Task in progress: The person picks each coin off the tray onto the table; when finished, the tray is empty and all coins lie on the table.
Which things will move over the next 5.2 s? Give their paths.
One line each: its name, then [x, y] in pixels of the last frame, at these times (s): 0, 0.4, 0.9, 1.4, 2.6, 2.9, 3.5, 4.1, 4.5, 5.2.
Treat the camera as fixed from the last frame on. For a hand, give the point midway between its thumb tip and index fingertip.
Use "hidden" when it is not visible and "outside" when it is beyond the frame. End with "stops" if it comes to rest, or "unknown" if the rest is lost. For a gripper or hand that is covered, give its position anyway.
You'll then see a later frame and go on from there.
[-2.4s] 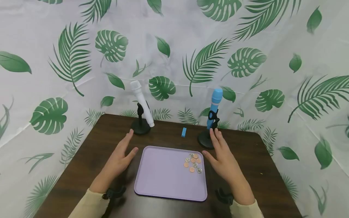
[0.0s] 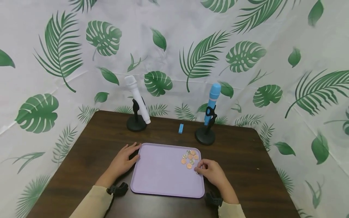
silver coin: [197, 169] [197, 171] hidden hidden [211, 156] stops
right hand: [198, 169] [197, 171] [204, 164] [217, 152] [215, 154] [214, 156] [214, 157] [217, 154] [208, 155] [198, 158]

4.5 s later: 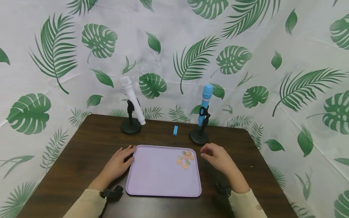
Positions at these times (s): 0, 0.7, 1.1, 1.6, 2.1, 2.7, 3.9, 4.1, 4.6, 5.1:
copper coin: [191, 157] [191, 157] [191, 157] [191, 157] hidden hidden [213, 155] stops
right hand: [203, 153] [193, 157] [193, 158] [193, 159] [200, 148] [217, 145] [215, 153] stops

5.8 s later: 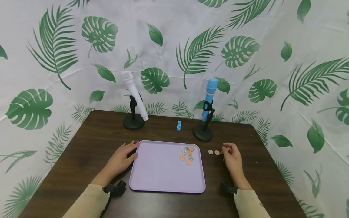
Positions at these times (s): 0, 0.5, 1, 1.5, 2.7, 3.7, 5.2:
copper coin: [189, 162] [189, 162] [188, 162] [193, 161] [224, 153] stops
right hand: [224, 146] [197, 157] [189, 162] [196, 160] [225, 152] [226, 153] [193, 158]

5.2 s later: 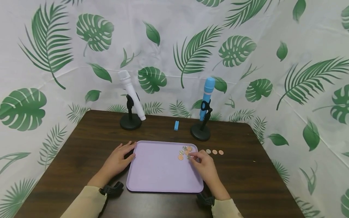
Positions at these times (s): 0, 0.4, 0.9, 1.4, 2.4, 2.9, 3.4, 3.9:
silver coin: [190, 157] [189, 159] [189, 161] [190, 162] [214, 147] [234, 148] [229, 154] [228, 154]
right hand: [191, 157] [190, 161] [190, 162] [190, 163] [215, 147] [236, 149] [232, 153] [231, 153]

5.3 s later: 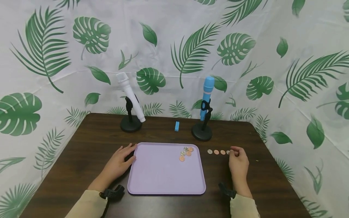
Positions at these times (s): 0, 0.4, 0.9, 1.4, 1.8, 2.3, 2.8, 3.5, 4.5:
copper coin: [190, 149] [190, 149] [190, 150] [189, 159] [190, 162] [192, 160] [193, 162] [195, 160] [237, 153]
right hand: [232, 149] [201, 149] [192, 154] [191, 159] [191, 164] [192, 163] [193, 163] [196, 162] [241, 151]

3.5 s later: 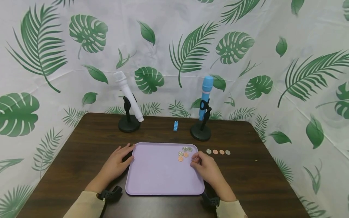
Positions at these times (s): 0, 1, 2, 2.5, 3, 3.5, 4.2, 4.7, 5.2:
copper coin: [193, 160] [236, 153] stops
silver coin: [189, 149] [189, 149] [189, 149] [189, 149] [189, 149] [188, 154] [189, 162] [189, 165] [190, 169]
right hand: [194, 162] [239, 151] [236, 155] [237, 150] [200, 149] [191, 156] [192, 159] [191, 165] [191, 169]

